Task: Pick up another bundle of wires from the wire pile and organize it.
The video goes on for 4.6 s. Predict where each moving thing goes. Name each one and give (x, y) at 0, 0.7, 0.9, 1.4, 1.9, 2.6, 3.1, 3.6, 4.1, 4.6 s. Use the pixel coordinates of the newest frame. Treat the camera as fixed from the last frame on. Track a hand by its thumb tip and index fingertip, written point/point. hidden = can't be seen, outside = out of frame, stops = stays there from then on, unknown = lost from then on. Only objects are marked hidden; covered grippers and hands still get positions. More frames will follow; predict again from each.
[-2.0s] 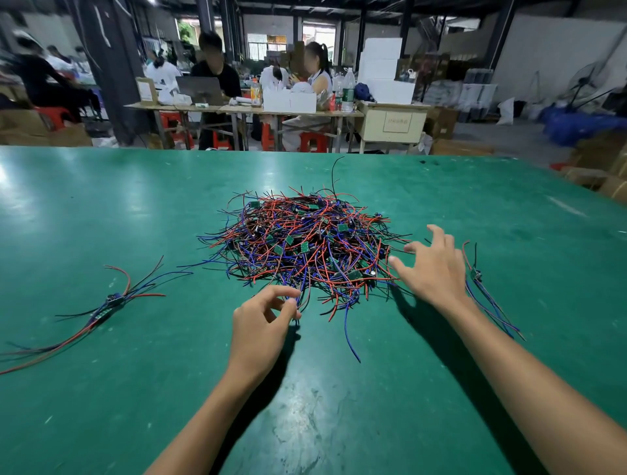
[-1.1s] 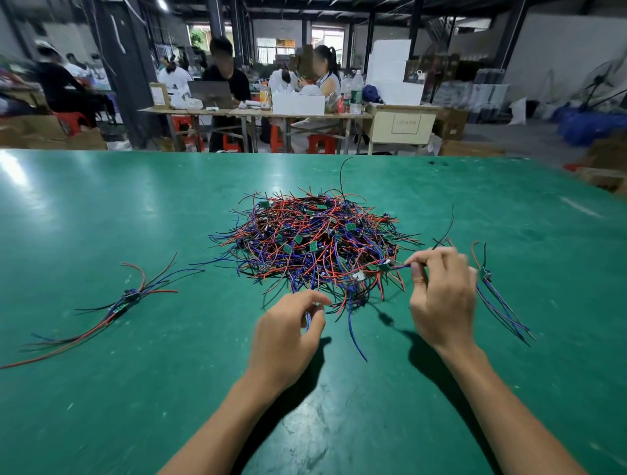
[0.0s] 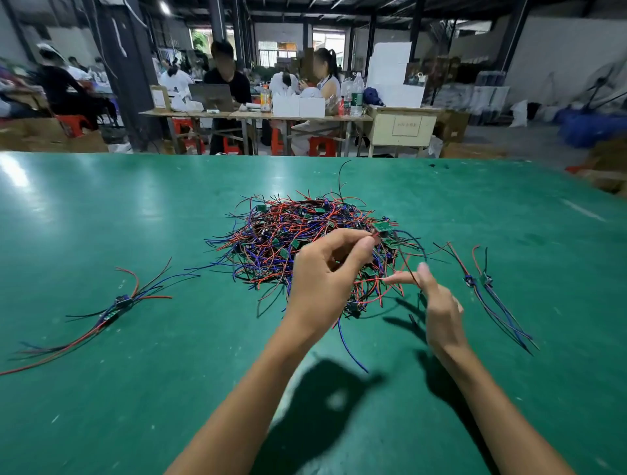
wire bundle with small circuit board: (382, 238) (331, 284) (331, 289) (336, 293) (348, 291) (342, 319) (343, 321) (344, 322) (346, 325) (367, 355)
left hand: (368, 242)/(374, 242) (308, 265)/(318, 270) (303, 262)/(314, 266) (323, 284)/(332, 287) (339, 304)/(348, 313) (343, 306)/(347, 310) (342, 307)/(350, 314) (351, 307)/(358, 312) (350, 309)/(359, 322) (372, 340)/(379, 357)
right hand: (426, 265)/(385, 276) (376, 286)/(376, 316) (352, 299)/(366, 333) (348, 296)/(361, 289) (363, 284)/(357, 282) (350, 296)/(345, 301) (348, 296)/(337, 300) (347, 293)/(335, 299) (349, 294)/(334, 298) (380, 292)/(364, 297)

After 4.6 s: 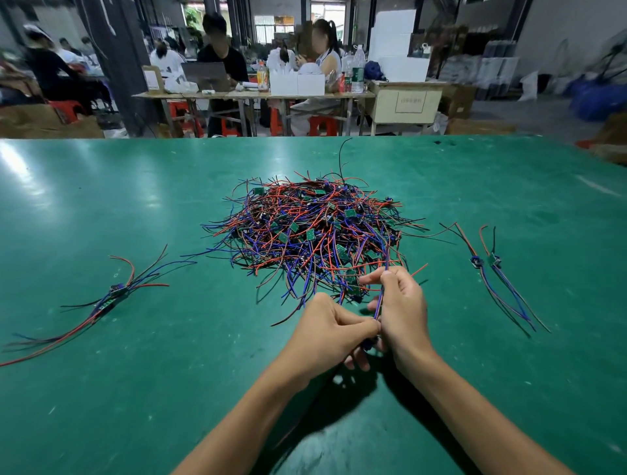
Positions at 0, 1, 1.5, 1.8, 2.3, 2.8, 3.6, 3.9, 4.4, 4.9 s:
wire bundle with small circuit board: (369, 341) (319, 273) (335, 272) (350, 264) (377, 282) (343, 306) (367, 332) (367, 338) (365, 288) (380, 286)
left hand: (374, 326)/(382, 343) (316, 262)/(324, 267) (326, 268)/(329, 267) (326, 265)/(331, 267) (334, 281)/(340, 262) (347, 293)/(364, 301) (373, 317)/(379, 331) (377, 321)/(384, 330) (365, 312)/(358, 285) (357, 293)/(363, 313)
right hand: (383, 276)/(366, 281) (329, 296)/(334, 280) (353, 276)/(344, 273) (369, 262)/(363, 273) (374, 263)/(366, 284) (349, 277)/(338, 271) (392, 267)/(374, 268) (415, 257)/(402, 256) (387, 258)/(375, 258) (398, 247)/(389, 252)

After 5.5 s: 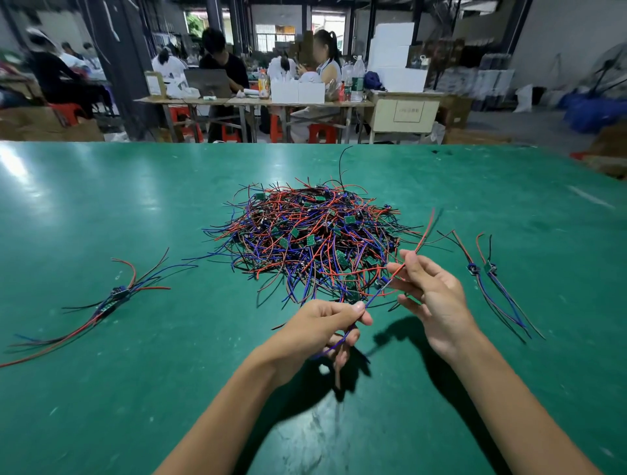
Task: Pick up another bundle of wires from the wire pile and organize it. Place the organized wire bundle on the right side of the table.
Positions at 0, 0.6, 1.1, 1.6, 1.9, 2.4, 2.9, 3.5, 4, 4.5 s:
wire bundle with small circuit board: (383, 288) (427, 268) (450, 272) (474, 275) stops
wire bundle with small circuit board: hidden (353, 297) (353, 297) (350, 290) (361, 287) (351, 281) (353, 288) (134, 289) (127, 290) (127, 290)
left hand: (366, 304)/(372, 326) (356, 310)/(355, 330) (330, 281)/(345, 289) (320, 284)/(328, 278) (349, 294)/(350, 288) (330, 280)/(331, 283) (347, 303)/(348, 292) (150, 296)/(150, 296) (308, 277)/(315, 266) (205, 234)/(203, 233)
right hand: (406, 251)/(397, 254) (453, 243)/(443, 245) (457, 251)/(475, 245) (360, 293)/(365, 296) (371, 279)/(369, 286) (372, 285)/(362, 282) (376, 289)/(365, 287) (318, 332)/(327, 314) (369, 312)/(348, 293) (359, 289)/(361, 268)

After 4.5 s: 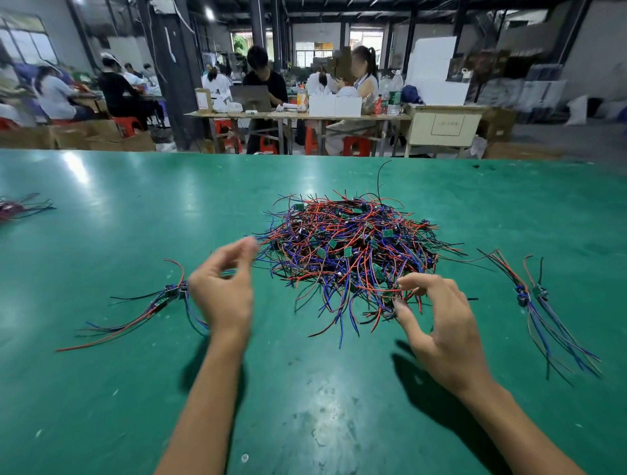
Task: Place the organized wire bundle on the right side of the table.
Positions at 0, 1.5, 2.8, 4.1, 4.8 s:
wire bundle with small circuit board: (389, 291) (389, 291) (374, 281) (176, 292) (176, 292)
short black tube: (457, 331) (457, 331) (457, 331) (406, 367) hidden
left hand: (253, 241)/(252, 240) (264, 240)/(279, 230) (369, 289)/(371, 297) (402, 348)/(402, 341) (362, 357)/(398, 347)
right hand: (398, 304)/(401, 282) (398, 311)/(397, 286) (438, 280)/(435, 279) (407, 370)/(413, 365) (411, 306)/(403, 312)

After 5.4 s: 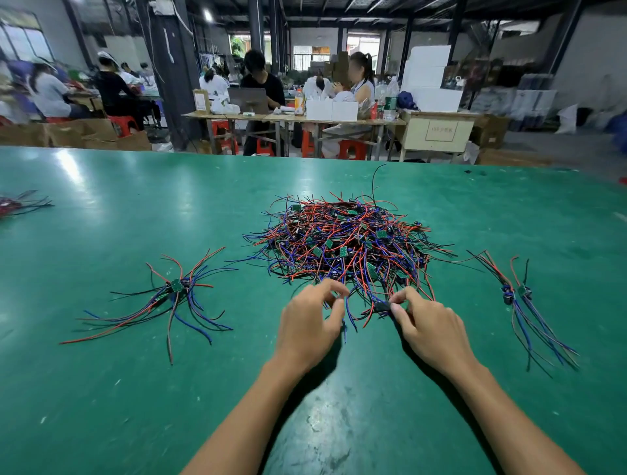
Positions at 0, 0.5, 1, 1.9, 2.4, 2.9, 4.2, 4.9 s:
wire bundle with small circuit board: (382, 307) (389, 293) (380, 290) (192, 282) (205, 290) stops
wire bundle with small circuit board: hidden hidden hidden (372, 311) (361, 291) (386, 296) (369, 330) (370, 360)
left hand: (339, 299)/(346, 295) (354, 276)/(386, 311) (377, 298)/(377, 279) (208, 278)/(191, 272) (372, 308)/(375, 273) (375, 303)/(378, 277) (377, 314)/(384, 315) (385, 336)/(382, 344)
right hand: (393, 304)/(396, 303) (400, 297)/(402, 294) (395, 298)/(395, 294) (371, 315)/(364, 303) (430, 269)/(423, 273) (469, 259)/(463, 257) (378, 297)/(363, 299) (413, 293)/(398, 289)

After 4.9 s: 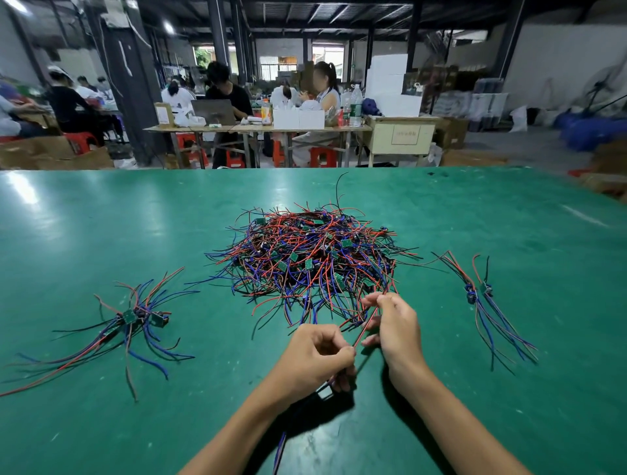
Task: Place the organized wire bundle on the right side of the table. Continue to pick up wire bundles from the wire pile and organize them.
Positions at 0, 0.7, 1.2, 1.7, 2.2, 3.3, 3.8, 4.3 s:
wire bundle with small circuit board: (338, 377) (315, 306) (341, 304) (337, 334) (331, 341) (339, 328) (355, 312) (358, 320)
left hand: (351, 351)/(347, 360) (313, 292)/(316, 296) (337, 302)/(330, 313) (339, 319)/(352, 319) (337, 323)/(334, 349) (336, 314)/(350, 330) (314, 318)/(325, 321) (330, 335)/(333, 358)
right hand: (378, 302)/(363, 300) (313, 336)/(319, 315) (352, 295)/(342, 306) (339, 312)/(341, 324) (338, 313)/(322, 319) (353, 298)/(342, 307) (379, 287)/(368, 293) (386, 281)/(380, 296)

